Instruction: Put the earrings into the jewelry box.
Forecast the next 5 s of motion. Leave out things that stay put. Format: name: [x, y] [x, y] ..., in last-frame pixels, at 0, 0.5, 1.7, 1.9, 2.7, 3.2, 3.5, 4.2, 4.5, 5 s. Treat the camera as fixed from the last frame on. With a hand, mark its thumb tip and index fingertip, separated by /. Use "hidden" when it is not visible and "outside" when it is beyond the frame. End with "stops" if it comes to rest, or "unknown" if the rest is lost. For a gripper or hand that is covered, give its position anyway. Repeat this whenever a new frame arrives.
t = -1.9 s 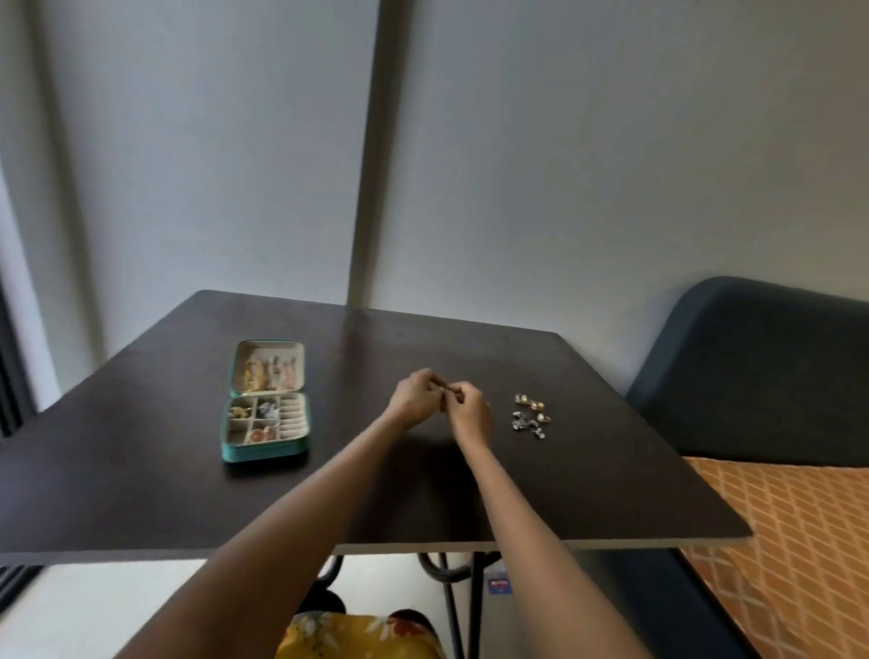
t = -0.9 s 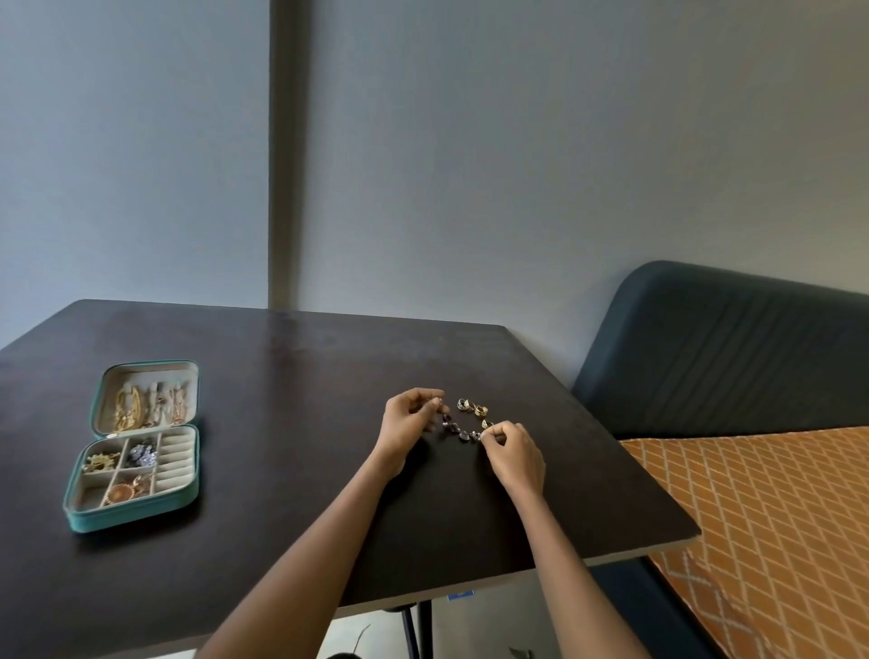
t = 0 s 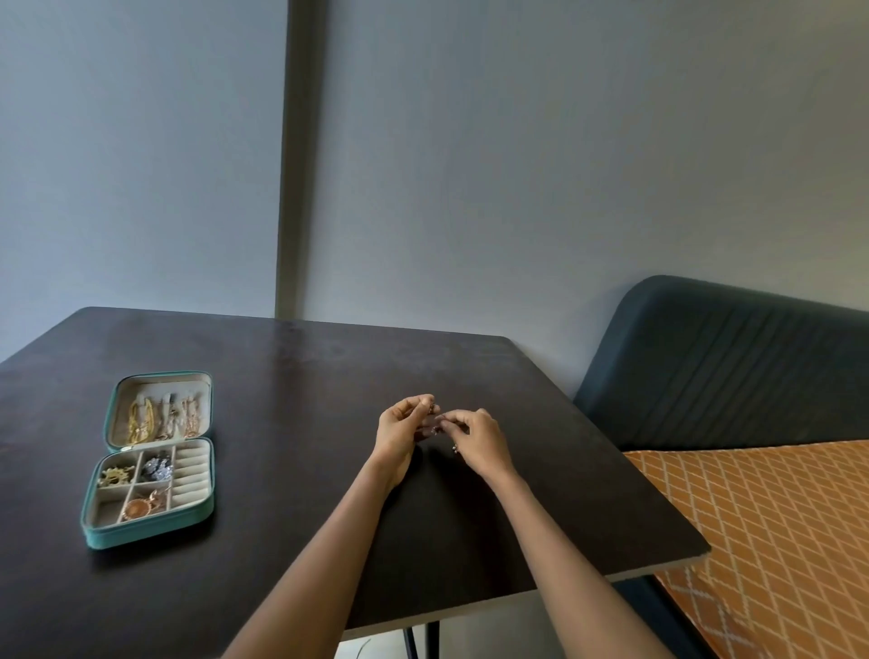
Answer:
silver dangling earring: [432, 423] [441, 416] [450, 415] [442, 409] [443, 415] [445, 416] [439, 428] [420, 419] [399, 400] [326, 402]
silver dangling earring: [475, 462] [475, 462] [475, 462] [475, 462] [475, 462] [475, 462] [466, 461] [450, 424] [417, 389] [347, 409]
left hand: [429, 404]/[435, 402] [441, 423]/[447, 415] [444, 396]/[449, 400] [440, 385]/[449, 385] [448, 397]/[448, 399] [440, 401]/[440, 401] [441, 410]/[441, 409] [417, 400]/[420, 399] [402, 376]/[410, 370] [356, 372]/[358, 375]
right hand: [443, 422]/[437, 419] [448, 413]/[447, 412] [460, 414]/[455, 412] [455, 408]/[450, 406] [450, 399]/[450, 400] [456, 423]/[454, 413] [473, 445]/[470, 438] [455, 401]/[448, 405] [422, 375]/[414, 371] [363, 360]/[368, 365]

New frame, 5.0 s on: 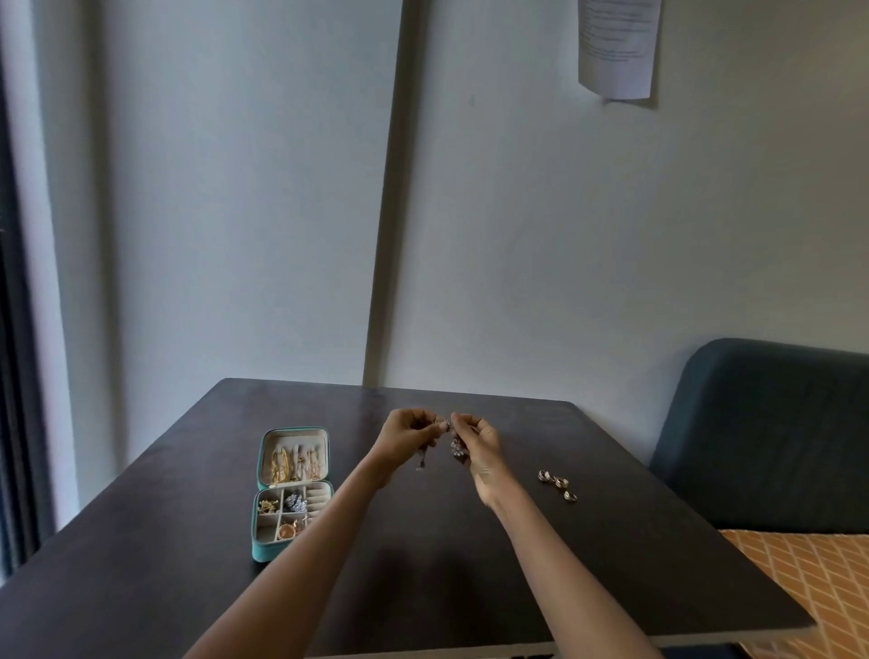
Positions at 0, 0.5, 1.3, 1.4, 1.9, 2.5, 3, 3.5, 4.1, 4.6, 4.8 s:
silver dangling earring: [424, 451] [430, 442] [422, 439] [422, 438] [415, 421] [341, 438] [271, 505] [266, 514] [266, 524] stops
silver dangling earring: [458, 446] [448, 430] [433, 430] [436, 434] [443, 422] [371, 445] [287, 500] [278, 499] [270, 524] stops
left hand: [446, 427]/[447, 429] [441, 422]/[447, 423] [433, 415]/[437, 412] [433, 414]/[436, 411] [401, 381]/[426, 398] [341, 420]/[349, 414] [268, 489]/[272, 490] [258, 509]/[264, 509] [248, 498]/[260, 503] [259, 493]/[261, 509] [287, 477]/[293, 487]
right hand: [450, 417]/[454, 422] [447, 432]/[447, 435] [436, 420]/[437, 408] [435, 417]/[436, 407] [446, 399]/[440, 394] [371, 428]/[368, 417] [285, 479]/[287, 466] [282, 466]/[276, 459] [278, 498]/[268, 494] [276, 500]/[279, 495] [311, 468]/[309, 481]

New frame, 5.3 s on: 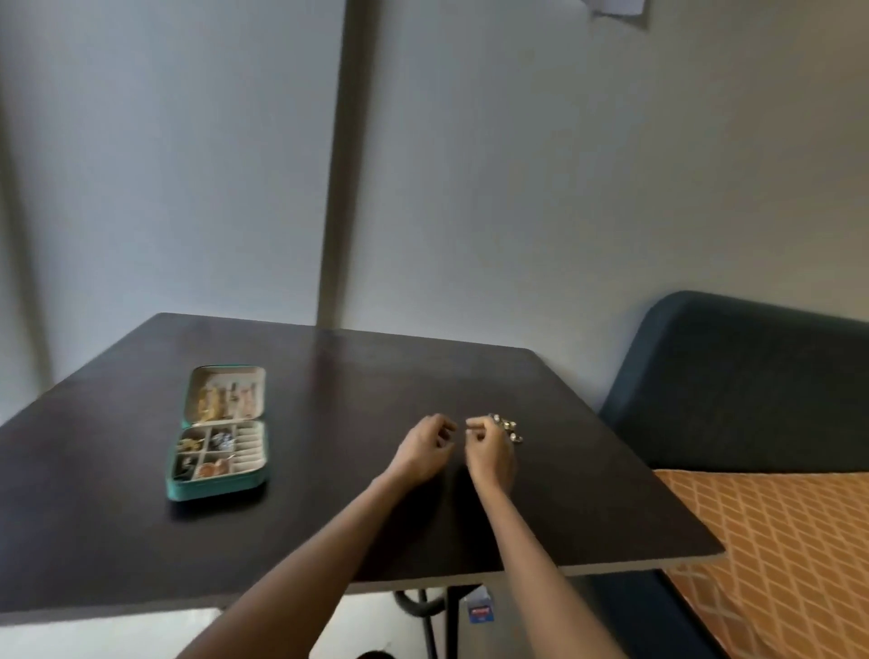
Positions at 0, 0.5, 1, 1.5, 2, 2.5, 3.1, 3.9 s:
small gold hoop earring: [492, 419] [492, 419] [489, 414] [369, 399] [251, 420] [253, 426] [257, 424] [248, 424]
left hand: [451, 445]/[454, 430] [484, 417]/[492, 408] [487, 409]/[484, 414] [369, 399]/[363, 402] [244, 427]/[245, 426] [238, 427]/[247, 423] [242, 430]/[251, 408] [239, 424]/[249, 410]
right hand: [477, 432]/[473, 424] [514, 426]/[511, 419] [495, 416]/[495, 401] [367, 403]/[367, 391] [249, 428]/[253, 416] [260, 425]/[252, 419] [275, 412]/[262, 420] [250, 425]/[250, 405]

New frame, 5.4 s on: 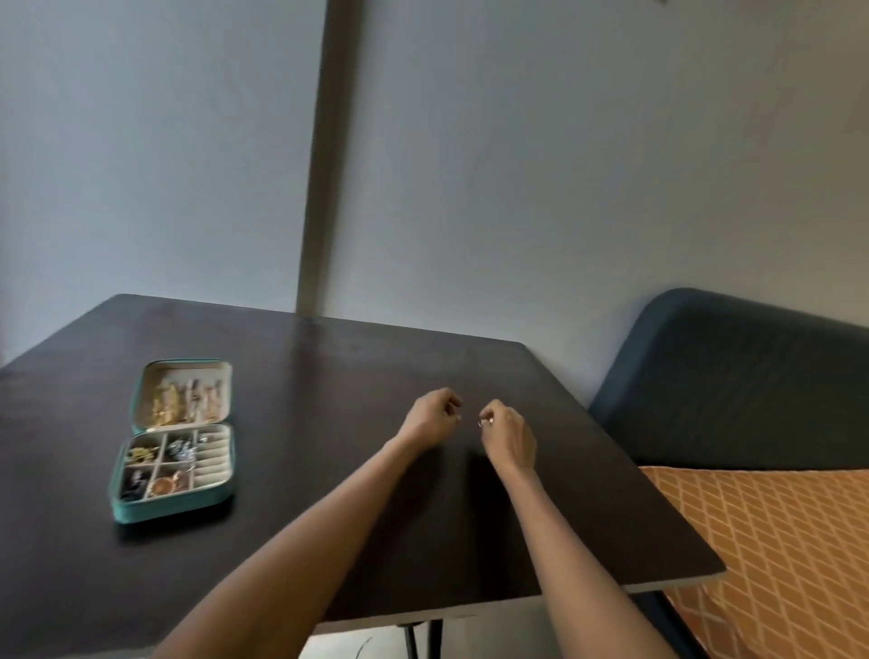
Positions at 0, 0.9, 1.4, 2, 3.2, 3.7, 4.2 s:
small gold hoop earring: hidden [464, 396] [316, 378] [203, 430] [210, 442] [207, 445] [204, 447]
left hand: [453, 417]/[458, 406] [463, 399]/[464, 394] [315, 384]/[312, 382] [208, 430]/[222, 394] [213, 435]/[220, 384] [318, 399]/[326, 390] [480, 436]/[488, 425]
right hand: [487, 418]/[484, 415] [470, 398]/[462, 400] [316, 386]/[316, 376] [221, 435]/[207, 425] [244, 435]/[217, 442] [367, 411]/[356, 401] [511, 433]/[508, 425]

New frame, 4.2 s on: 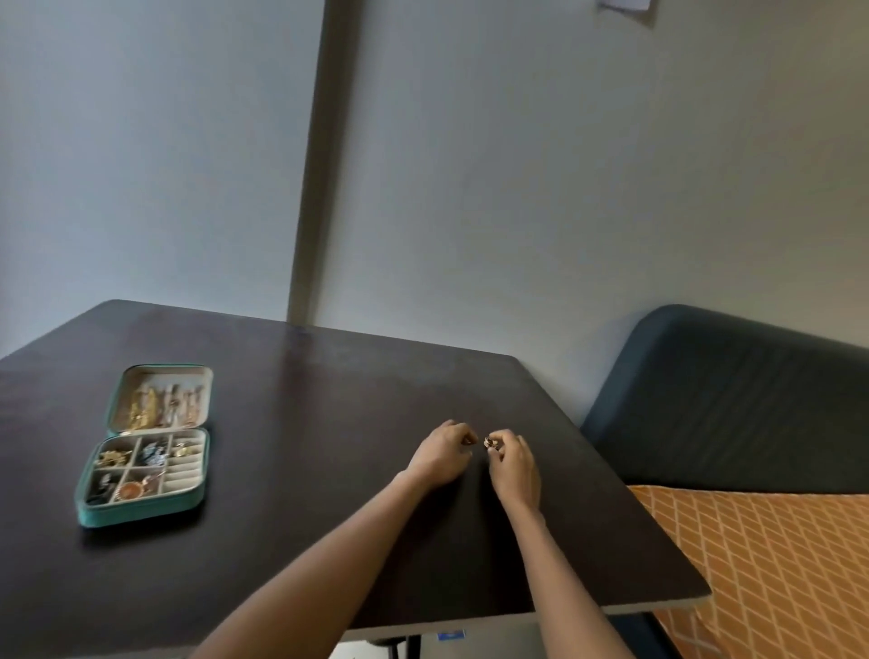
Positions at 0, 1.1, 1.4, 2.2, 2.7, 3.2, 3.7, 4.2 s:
small gold hoop earring: [489, 443] [440, 438] [427, 420] [174, 444] [181, 446] [190, 454] [180, 462] [180, 462]
left hand: [463, 448]/[472, 437] [438, 438]/[440, 437] [421, 419]/[420, 416] [173, 444]/[196, 404] [183, 448]/[205, 396] [192, 450]/[216, 404] [209, 435]/[224, 393] [429, 454]/[441, 443]
right hand: [495, 446]/[493, 438] [462, 455]/[463, 458] [429, 416]/[428, 409] [185, 449]/[185, 435] [199, 452]/[190, 443] [228, 448]/[203, 453] [241, 438]/[208, 443] [456, 453]/[453, 449]

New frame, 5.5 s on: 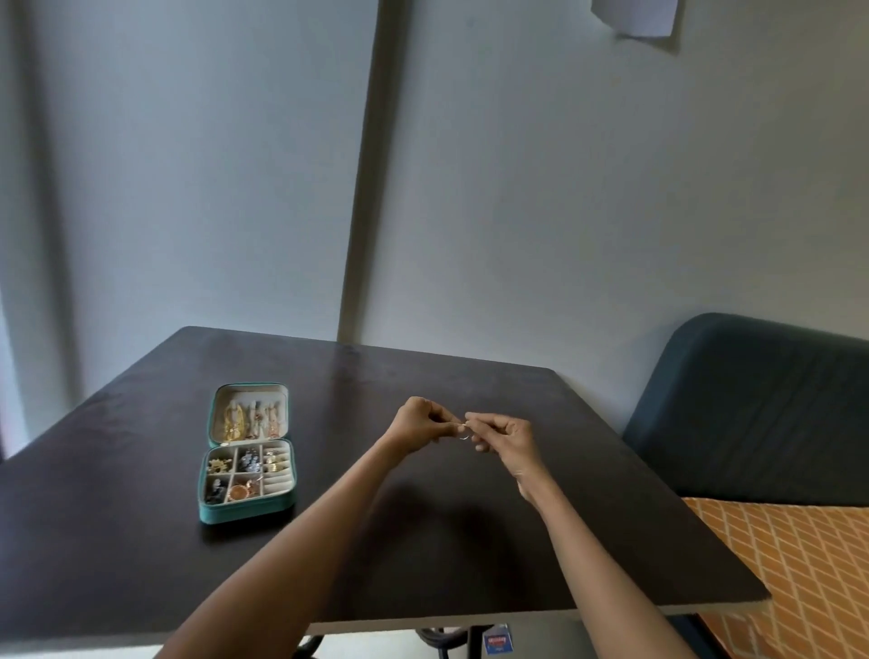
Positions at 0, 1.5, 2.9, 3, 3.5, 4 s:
small gold hoop earring: [463, 431] [276, 471] [280, 470] [270, 474] stops
small gold hoop earring: [517, 463] [517, 463] [517, 463] [517, 463] [517, 463] [500, 454]
left hand: [465, 430]/[459, 431] [275, 466]/[284, 427] [283, 455]/[292, 420] [308, 435]/[313, 414] [496, 458]/[497, 449] [494, 452]/[500, 444]
right hand: [470, 424]/[466, 414] [284, 472]/[275, 462] [300, 467]/[292, 469] [327, 456]/[319, 455] [524, 467]/[517, 455] [502, 453]/[500, 455]

